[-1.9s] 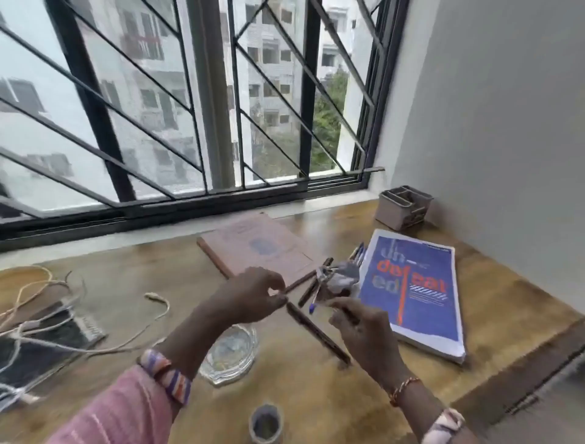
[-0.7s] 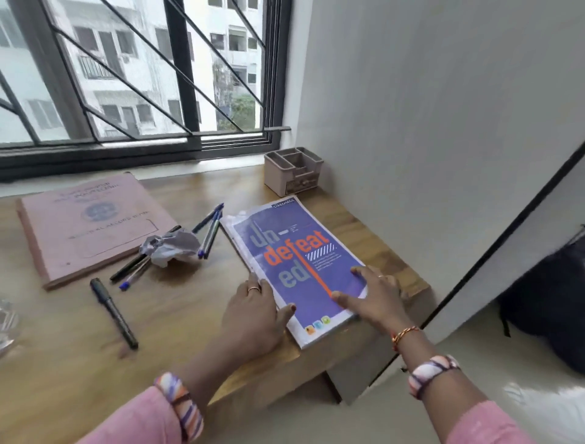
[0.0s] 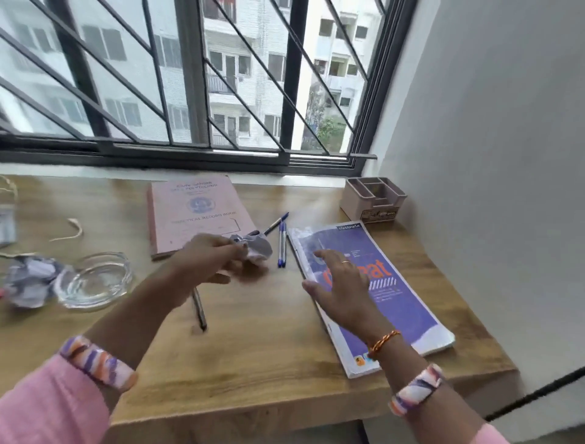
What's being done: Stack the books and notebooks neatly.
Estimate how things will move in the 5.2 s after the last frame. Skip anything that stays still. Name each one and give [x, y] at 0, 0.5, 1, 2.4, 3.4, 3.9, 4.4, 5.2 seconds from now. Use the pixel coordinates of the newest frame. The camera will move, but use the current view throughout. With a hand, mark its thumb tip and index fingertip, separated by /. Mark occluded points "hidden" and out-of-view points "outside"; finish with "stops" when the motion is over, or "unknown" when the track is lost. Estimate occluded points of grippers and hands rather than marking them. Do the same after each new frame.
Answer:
pink record book: [199, 211] [199, 211] [201, 199] [371, 281] [345, 283] [346, 275] [340, 272] [357, 269]
left hand: [247, 250]/[251, 259] [149, 192]/[150, 212] [163, 190]/[169, 189] [349, 268]/[343, 270] [327, 266]/[308, 262] [331, 266]/[315, 263] [330, 262]/[315, 262] [274, 256]/[283, 254]
right hand: [302, 279]/[312, 247] [213, 206]/[224, 189] [227, 194]/[222, 199] [427, 274]/[424, 275] [406, 289]/[407, 279] [410, 273]/[410, 267] [408, 280]/[410, 272] [289, 245]/[284, 238]

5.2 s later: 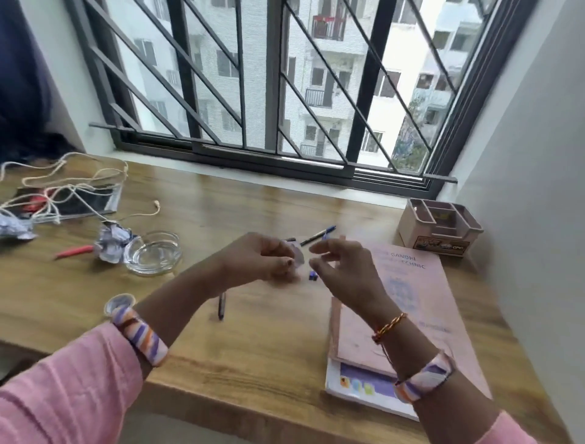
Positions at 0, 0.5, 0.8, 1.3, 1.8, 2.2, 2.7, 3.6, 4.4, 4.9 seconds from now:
black spiral notepad with red stripe: [69, 201] [69, 201] [69, 201] [62, 193] [131, 128] [185, 120] [370, 238] [375, 283] [374, 278] [374, 278]
white cable: [69, 188] [69, 188] [69, 188] [81, 195] [69, 187] [88, 183] stops
left hand: [289, 264]/[299, 263] [18, 182]/[19, 184] [31, 195]/[18, 196] [59, 203]/[40, 199] [55, 156]/[56, 147] [185, 111]/[199, 105] [341, 227]/[343, 226] [339, 289]/[344, 285] [327, 279]/[333, 279] outside
right hand: [308, 256]/[306, 248] [88, 195]/[92, 187] [113, 201]/[110, 200] [96, 192]/[98, 190] [146, 111]/[168, 120] [197, 67]/[215, 59] [391, 236]/[384, 228] [393, 284]/[401, 284] [330, 274]/[340, 266] outside

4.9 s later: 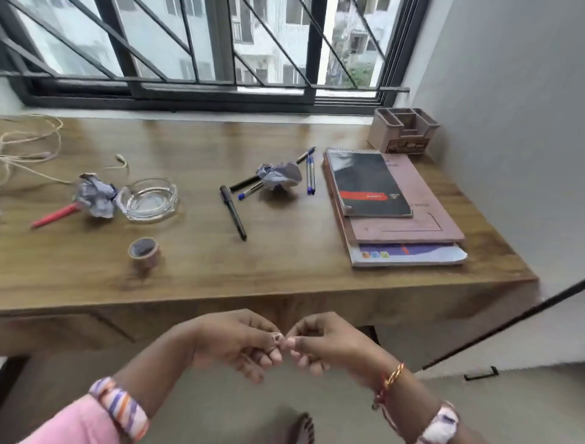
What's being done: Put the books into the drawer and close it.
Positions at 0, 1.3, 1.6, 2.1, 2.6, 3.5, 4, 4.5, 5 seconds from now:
purple notebook: [405, 254] [405, 254] [405, 254] [405, 254] [405, 254] [405, 254] [441, 397] outside outside
pink record book: [416, 201] [416, 201] [416, 201] [416, 201] [416, 201] [416, 201] [466, 327] outside outside
black spiral notepad with red stripe: [367, 183] [367, 183] [367, 183] [367, 183] [367, 183] [367, 183] [387, 271] outside outside
wooden drawer: [306, 322] outside outside outside outside outside stops
left hand: [285, 344]/[289, 353] outside outside outside outside [364, 194]/[362, 206] [384, 309]/[397, 326] outside outside
right hand: [285, 343]/[286, 346] outside outside outside outside [433, 237]/[440, 237] [502, 376]/[502, 373] outside outside

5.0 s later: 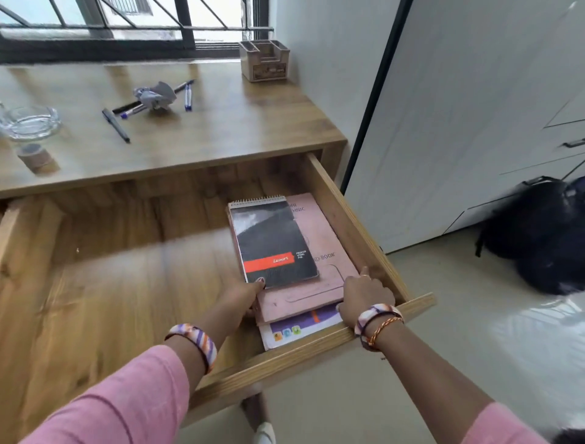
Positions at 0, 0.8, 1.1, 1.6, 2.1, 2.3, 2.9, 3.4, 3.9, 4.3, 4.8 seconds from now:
purple notebook: [302, 327] [267, 208] [267, 208] [267, 208] [267, 208] [267, 208] [267, 208] [267, 208] [267, 208] hidden hidden
pink record book: [315, 258] [316, 257] [316, 257] [277, 263] [280, 263] [278, 265] [282, 265] [261, 209] [261, 209] [261, 209] hidden
black spiral notepad with red stripe: [271, 243] [274, 266] [273, 262] [303, 277] [309, 275] [311, 276] [337, 268] [313, 217] [313, 217] [313, 217] hidden
wooden drawer: [187, 279] [187, 279] [187, 279] [187, 279] [187, 279] [187, 279] [187, 279] [181, 291] [176, 255] [167, 204] [166, 187]
left hand: [265, 279]/[264, 286] [267, 277]/[251, 287] [257, 296]/[247, 284] [270, 318]/[255, 294] [270, 310]/[261, 289] [264, 317]/[262, 308] [262, 316]/[258, 299] [203, 434]/[226, 375] [195, 326]/[203, 308] [186, 236]/[175, 153] [168, 215]/[168, 180]
right hand: [343, 299]/[349, 283] [305, 304]/[318, 297] [270, 282]/[278, 260] [295, 307]/[303, 267] [311, 295]/[301, 250] [274, 286]/[287, 245] [298, 289]/[286, 255] [244, 384]/[234, 373] [232, 303]/[219, 297] [206, 219]/[188, 174] [198, 179]/[199, 157]

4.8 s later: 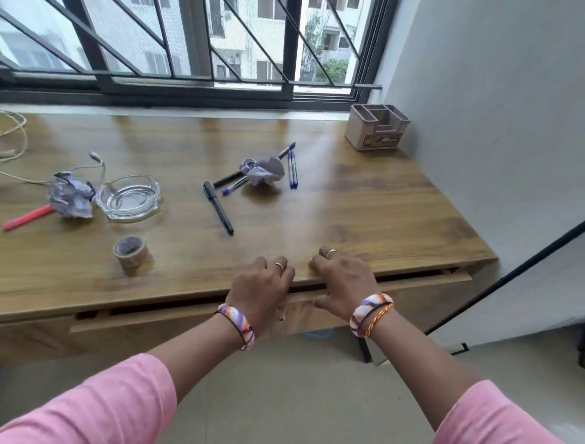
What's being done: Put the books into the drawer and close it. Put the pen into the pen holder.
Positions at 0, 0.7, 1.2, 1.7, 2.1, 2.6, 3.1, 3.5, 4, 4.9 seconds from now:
wooden drawer: [272, 309] [274, 304] [327, 289] hidden hidden hidden hidden hidden hidden hidden
blue ballpoint pen: [291, 169] [291, 169] [291, 169] [291, 169] [337, 188] [339, 186] [411, 73] [410, 113] stops
blue ballpoint pen: [295, 169] [295, 169] [295, 169] [295, 169] [340, 190] [351, 182] [425, 86] [411, 109] [415, 108] [413, 117]
blue pen with dark barrel: [286, 151] [286, 151] [286, 151] [286, 151] [286, 151] [286, 151] hidden hidden hidden [279, 165]
left hand: [270, 348]/[273, 295] [283, 280]/[282, 291] [319, 211]/[313, 203] [295, 152]/[295, 146] [340, 181]/[334, 172] [347, 172]/[352, 169] [416, 69]/[417, 63] [386, 92]/[379, 78] [367, 106]/[358, 110] [264, 158]/[256, 158]
right hand: [311, 300]/[314, 267] [318, 304]/[320, 282] [324, 234]/[322, 230] [336, 185]/[337, 185] [340, 172]/[339, 174] [348, 162]/[354, 166] [431, 80]/[435, 75] [420, 99]/[426, 92] [401, 99]/[405, 98] [295, 156]/[281, 153]

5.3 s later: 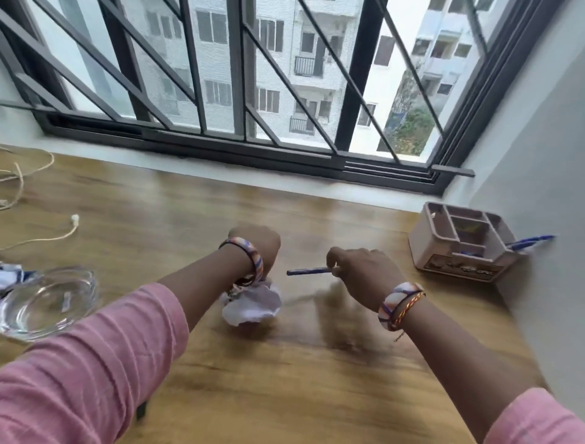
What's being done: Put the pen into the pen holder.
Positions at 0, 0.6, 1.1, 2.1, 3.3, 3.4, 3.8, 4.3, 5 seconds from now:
blue pen with dark barrel: [313, 271] [542, 200] [527, 241] stops
blue ballpoint pen: [313, 255] [504, 170] [517, 243] stops
light blue pen: hidden hidden hidden outside outside outside outside outside [472, 151]
pink-red pen: hidden hidden hidden outside outside outside outside outside [519, 206]
left hand: [263, 265]/[260, 261] [512, 126]/[507, 126] [517, 200]/[518, 194] [125, 296]/[113, 301] outside outside outside outside [477, 122]/[471, 123]
right hand: [336, 261]/[327, 260] outside/[559, 184] [570, 206]/[563, 193] [182, 296]/[176, 287] outside outside outside [16, 199]/outside [544, 203]/[533, 197]

